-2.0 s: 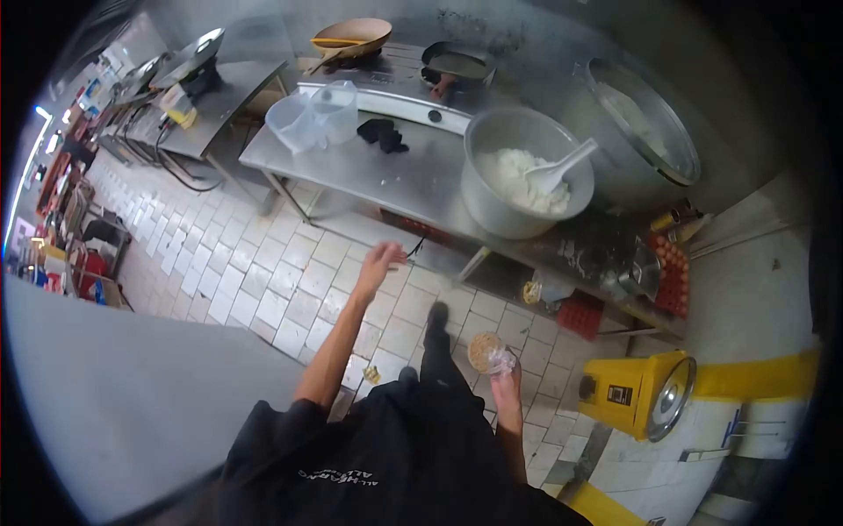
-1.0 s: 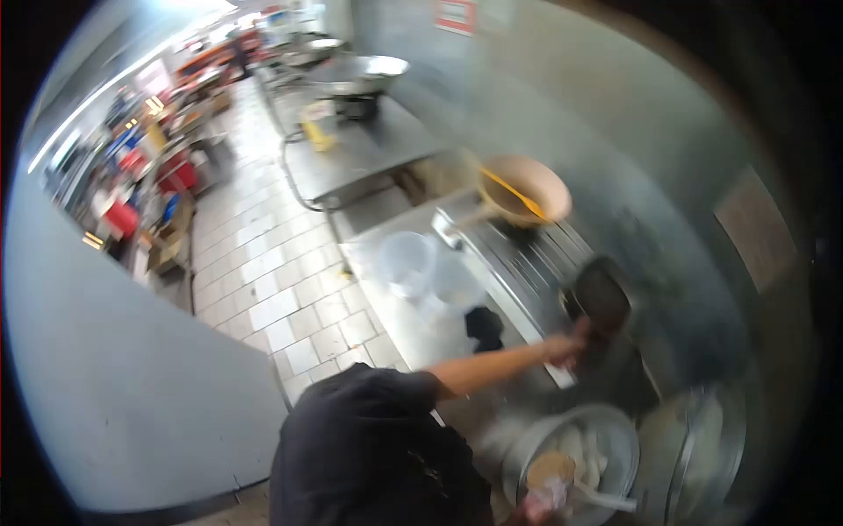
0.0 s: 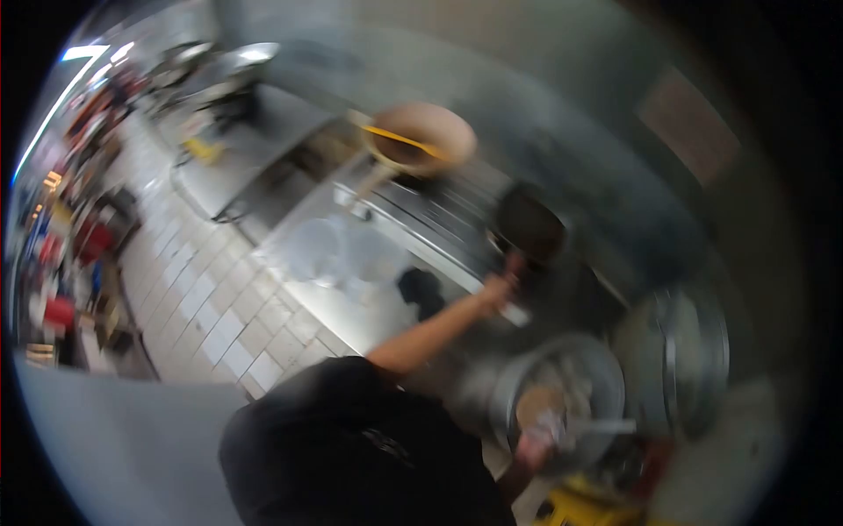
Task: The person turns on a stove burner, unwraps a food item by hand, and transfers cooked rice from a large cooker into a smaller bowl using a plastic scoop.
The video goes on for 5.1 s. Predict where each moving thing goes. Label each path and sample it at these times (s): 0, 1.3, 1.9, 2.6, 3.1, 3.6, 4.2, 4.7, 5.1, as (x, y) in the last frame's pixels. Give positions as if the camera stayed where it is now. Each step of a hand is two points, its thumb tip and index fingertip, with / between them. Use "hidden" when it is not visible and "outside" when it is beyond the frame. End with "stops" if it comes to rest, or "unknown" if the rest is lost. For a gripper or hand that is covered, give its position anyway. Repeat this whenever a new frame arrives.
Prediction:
black square grill pan with red-brown handle: (528, 225) (553, 220) (551, 228) (560, 233) (556, 225) (551, 216) (556, 225) (549, 233) (558, 226)
right hand: (541, 434)/(547, 422) (554, 433)/(569, 414) (552, 436)/(567, 416) (552, 434)/(565, 419) (560, 425)/(560, 418) (552, 420)/(555, 414) (547, 426)/(554, 414) (545, 428)/(558, 412) (542, 431)/(556, 415)

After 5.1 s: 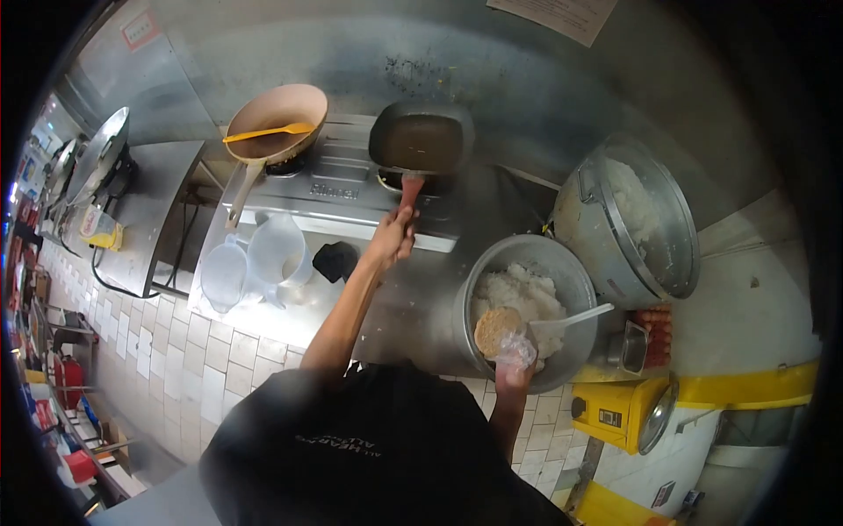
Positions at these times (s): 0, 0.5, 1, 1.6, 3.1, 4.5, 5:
round patty in clear plastic wrap: (504, 338) (506, 336) (504, 340) (503, 344) (430, 365) (392, 323) (401, 319)
left hand: (409, 208)/(417, 217) (417, 200)/(422, 208) (413, 214)/(418, 222) (401, 216)/(413, 227) (424, 332)/(435, 338) (375, 310)/(372, 311) (405, 329)/(408, 339)
right hand: (512, 350)/(519, 327) (516, 348)/(524, 327) (515, 351)/(524, 330) (503, 357)/(515, 338) (453, 361)/(436, 341) (408, 325)/(421, 315) (565, 310)/(566, 294)

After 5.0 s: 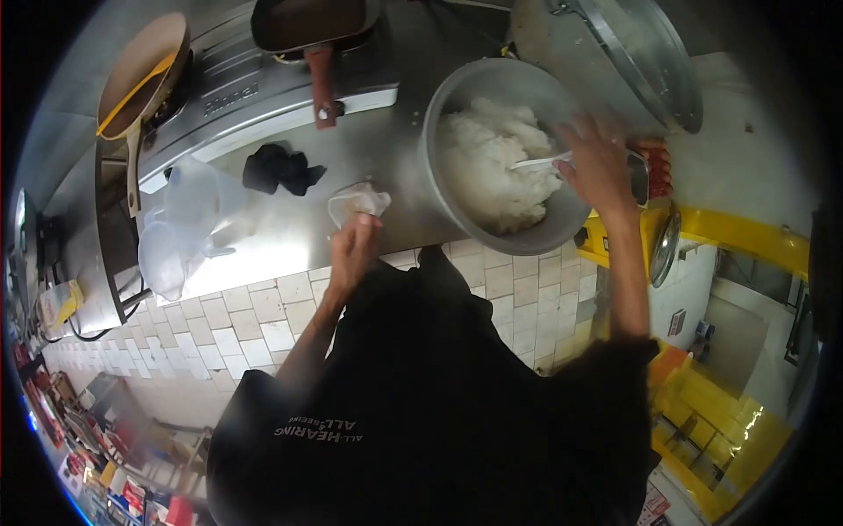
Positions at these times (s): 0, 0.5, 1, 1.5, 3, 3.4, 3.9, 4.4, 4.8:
white plastic rice scoop: (543, 162) (598, 160) (724, 77) (626, 8) hidden (616, 63) (646, 53) (613, 113) (586, 117)
left hand: (366, 218)/(374, 226) (454, 204)/(430, 190) (456, 210)/(421, 201) (455, 218)/(423, 212) (467, 190)/(431, 201) (453, 200)/(412, 218) (453, 201)/(417, 210) (451, 206)/(433, 195) (456, 206)/(454, 192)
right hand: (564, 148)/(561, 128) (636, 149)/(629, 144) (744, 102)/(740, 97) (641, 5)/(637, 2) (620, 26)/(614, 24) (625, 64)/(622, 63) (663, 62)/(652, 49) (641, 130)/(633, 108) (620, 138)/(606, 116)

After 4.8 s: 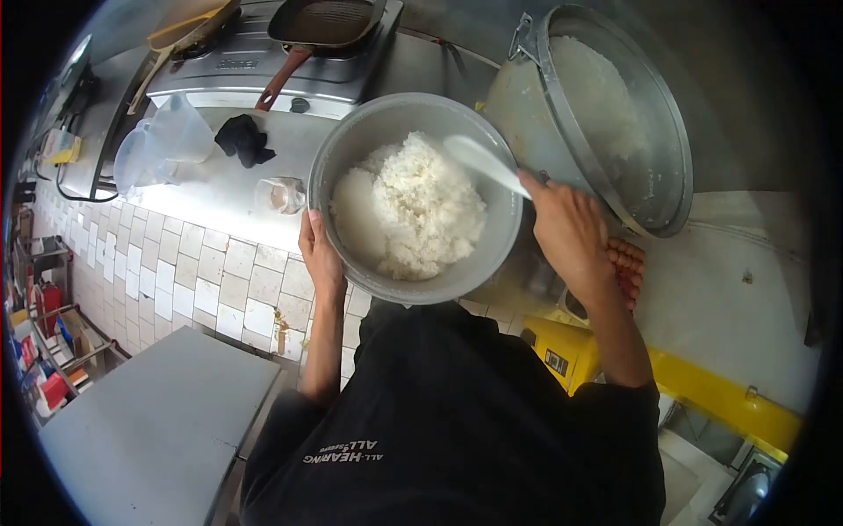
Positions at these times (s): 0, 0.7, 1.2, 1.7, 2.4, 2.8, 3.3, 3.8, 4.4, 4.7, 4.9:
white plastic rice scoop: (494, 166) (506, 170) (646, 103) (618, 104) (609, 135) (605, 154) (599, 159) (666, 124) (469, 177) (440, 204) (499, 210)
left hand: (312, 211)/(328, 203) (316, 212)/(319, 203) (314, 212)/(321, 207) (317, 206)/(326, 202) (314, 209)/(321, 205) (308, 215)/(309, 212) (307, 215)/(311, 209) (314, 211)/(321, 203) (313, 213)/(317, 204) (309, 211)/(314, 202) (314, 213)/(326, 201)
right hand: (529, 199)/(522, 171) (580, 198)/(561, 180) (670, 119)/(670, 122) (630, 101)/(632, 104) (615, 139)/(611, 135) (612, 160)/(619, 162) (605, 162)/(605, 165) (682, 147)/(674, 125) (524, 232)/(513, 191) (498, 230)/(488, 212) (575, 229)/(552, 208)

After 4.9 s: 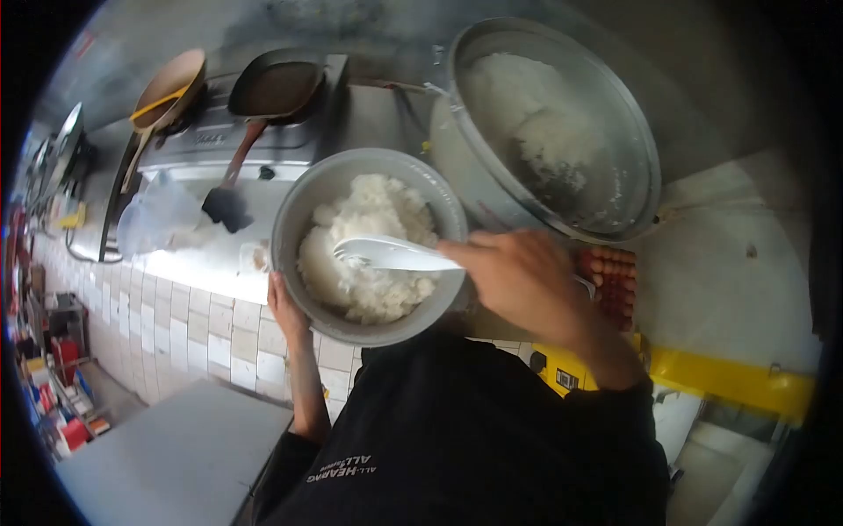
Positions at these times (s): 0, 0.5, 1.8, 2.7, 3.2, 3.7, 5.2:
white plastic rice scoop: (398, 256) (563, 121) (586, 194) (556, 174) (487, 148) (329, 198) (530, 33)
right hand: (482, 259)/(454, 243) (596, 133)/(591, 128) (602, 188)/(595, 187) (566, 175)/(560, 178) (512, 157)/(504, 130) (369, 192)/(359, 178) (506, 68)/(515, 68)

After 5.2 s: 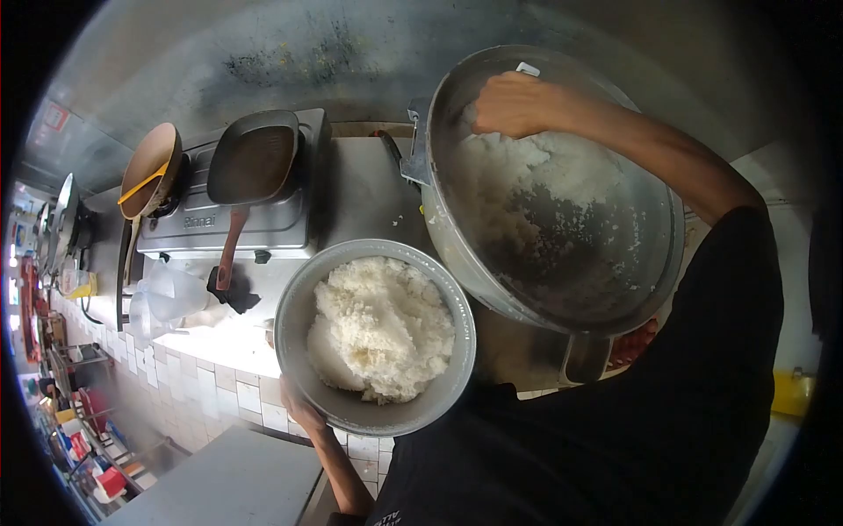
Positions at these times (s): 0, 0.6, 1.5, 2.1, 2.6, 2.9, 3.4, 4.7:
white plastic rice scoop: (526, 71) (519, 86) (558, 228) (629, 146) (396, 316) (407, 336) (304, 387) (596, 267)
left hand: (285, 385)/(296, 368) (285, 388)/(287, 373) (281, 380)/(294, 370) (285, 382)/(289, 369) (283, 381)/(291, 363) (269, 365)/(286, 348) (271, 358)/(283, 338) (274, 362)/(283, 345)
right hand: (501, 123)/(512, 121) (505, 136)/(500, 135) (572, 230)/(559, 219) (648, 155)/(638, 102) (441, 365)/(428, 332) (456, 360)/(445, 336) (337, 403)/(338, 402) (678, 302)/(664, 278)

